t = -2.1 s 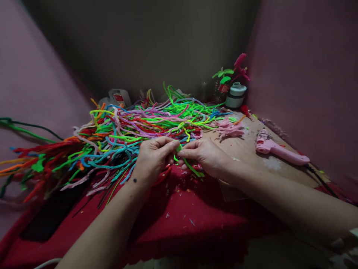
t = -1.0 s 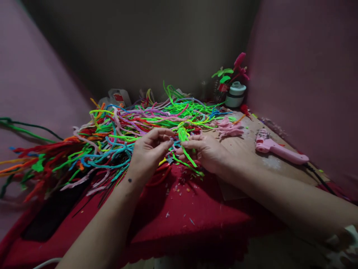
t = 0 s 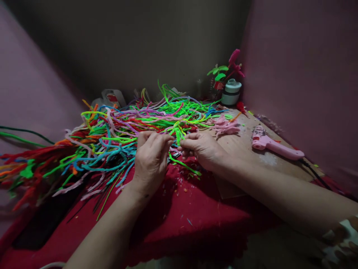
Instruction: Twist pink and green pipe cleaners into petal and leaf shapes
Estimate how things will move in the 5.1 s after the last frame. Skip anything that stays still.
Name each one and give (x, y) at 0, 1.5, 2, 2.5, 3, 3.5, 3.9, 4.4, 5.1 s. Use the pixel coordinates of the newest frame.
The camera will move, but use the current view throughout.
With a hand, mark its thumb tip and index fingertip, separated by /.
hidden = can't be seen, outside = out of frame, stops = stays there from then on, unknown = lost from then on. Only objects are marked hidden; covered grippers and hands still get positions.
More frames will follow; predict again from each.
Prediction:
left hand: (173, 145)/(174, 142) (177, 153)/(175, 142) (171, 147)/(171, 152) (172, 149)/(171, 152) (176, 156)/(180, 155) (182, 151)/(174, 142) (178, 152)/(174, 151) (178, 153)/(175, 144) (181, 150)/(179, 152)

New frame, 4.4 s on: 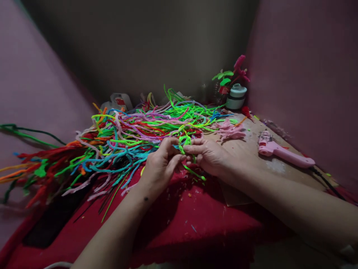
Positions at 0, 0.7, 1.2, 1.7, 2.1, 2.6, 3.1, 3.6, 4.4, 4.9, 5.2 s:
green pipe cleaner leaf: (185, 143) (186, 142) (189, 145) (180, 141) (176, 143) (179, 145) (180, 147) (183, 147) (186, 150) (183, 145) (184, 145)
left hand: (183, 157)/(180, 147) (187, 153)/(184, 155) (189, 154)/(187, 160) (183, 148)/(178, 153) (180, 151)/(175, 154) (185, 156)/(181, 157) (187, 154)/(184, 151) (186, 155)/(187, 154) (187, 160)/(185, 162) (188, 155)/(182, 163) (186, 155)/(183, 161)
right hand: (181, 149)/(185, 149) (185, 145)/(191, 145) (185, 144)/(193, 151) (183, 149)/(187, 152) (183, 145)/(188, 148) (184, 144)/(189, 145) (183, 150)/(187, 151) (183, 143)/(185, 144) (183, 144)/(191, 147) (183, 149)/(191, 155) (188, 155)/(193, 158)

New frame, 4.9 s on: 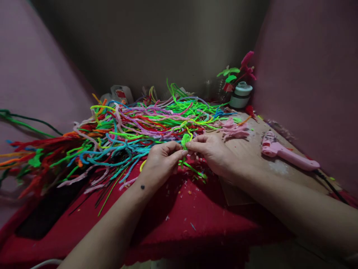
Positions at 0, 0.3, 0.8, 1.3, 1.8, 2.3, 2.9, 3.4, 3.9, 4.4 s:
green pipe cleaner leaf: (186, 142) (187, 142) (189, 143) (188, 143) (188, 145) (188, 143) (181, 153) stops
left hand: (191, 152)/(184, 160) (188, 152)/(184, 158) (188, 152)/(186, 159) (191, 152)/(186, 158) (193, 155)/(189, 156) (190, 156)/(187, 151) (181, 143)/(178, 145) (182, 147)/(178, 153) (183, 145)/(180, 152) (185, 149)/(179, 160)
right hand: (186, 146)/(193, 152) (190, 152)/(195, 155) (193, 153)/(197, 154) (192, 150)/(191, 151) (185, 143)/(191, 149) (184, 147)/(191, 152) (178, 155)/(183, 164) (180, 154)/(188, 164) (183, 154)/(187, 161) (187, 155)/(188, 160)

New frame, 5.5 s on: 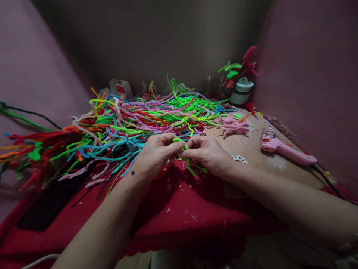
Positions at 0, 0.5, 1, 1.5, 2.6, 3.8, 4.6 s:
green pipe cleaner leaf: (182, 146) (181, 149) (180, 148) (181, 150) (186, 149) (194, 131) (182, 142)
left hand: (188, 145)/(182, 150) (183, 148)/(183, 146) (184, 147)/(181, 151) (181, 140)/(177, 144) (187, 145)/(186, 152) (195, 143)/(191, 147) (188, 142)/(182, 149)
right hand: (181, 155)/(189, 154) (180, 155)/(188, 160) (180, 154)/(189, 160) (181, 155)/(189, 158) (185, 153)/(192, 156) (189, 134)/(197, 142) (184, 152)/(189, 154)

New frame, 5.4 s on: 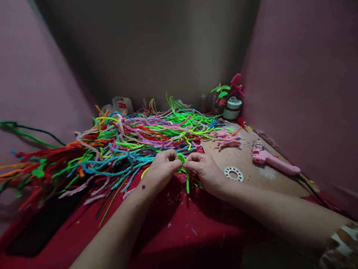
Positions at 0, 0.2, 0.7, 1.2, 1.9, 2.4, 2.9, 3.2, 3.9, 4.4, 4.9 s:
green pipe cleaner leaf: (182, 160) (182, 161) (182, 160) (179, 166) (182, 162) (183, 168) (181, 166) (186, 155) (186, 151) (190, 153) (190, 155)
left hand: (182, 165)/(180, 166) (181, 166)/(179, 166) (182, 167)/(181, 163) (179, 172)/(178, 169) (185, 161)/(183, 165) (184, 158)/(183, 164) (185, 157)/(181, 162) (188, 165)/(183, 167) (191, 160)/(187, 163) (185, 161)/(187, 161) (185, 162)/(187, 163)
right hand: (184, 167)/(190, 168) (183, 167)/(189, 169) (182, 169)/(187, 167) (179, 174)/(184, 172) (181, 170)/(185, 173) (180, 174)/(187, 177) (182, 170)/(186, 172) (184, 160)/(191, 164) (187, 155)/(187, 161) (190, 158)/(192, 159) (190, 162)/(194, 161)

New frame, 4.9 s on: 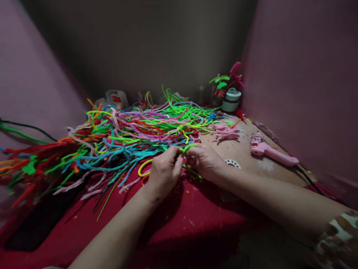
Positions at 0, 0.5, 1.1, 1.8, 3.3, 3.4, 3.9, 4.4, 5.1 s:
green pipe cleaner leaf: (187, 149) (186, 148) (183, 151) (187, 145) (186, 148) (188, 146) (189, 143) (213, 132) (209, 138)
left hand: (182, 156)/(184, 157) (187, 154)/(183, 157) (186, 155)/(183, 160) (184, 152)/(182, 146) (179, 148)/(180, 161) (183, 157)/(180, 168) (182, 152)/(177, 165) (207, 134)/(200, 144) (165, 137)/(164, 142)
right hand: (187, 156)/(191, 154) (184, 146)/(191, 155) (185, 145)/(193, 154) (183, 149)/(188, 156) (184, 150)/(190, 156) (184, 151)/(190, 156) (185, 142)/(188, 154) (175, 179)/(188, 184) (183, 155)/(188, 161)

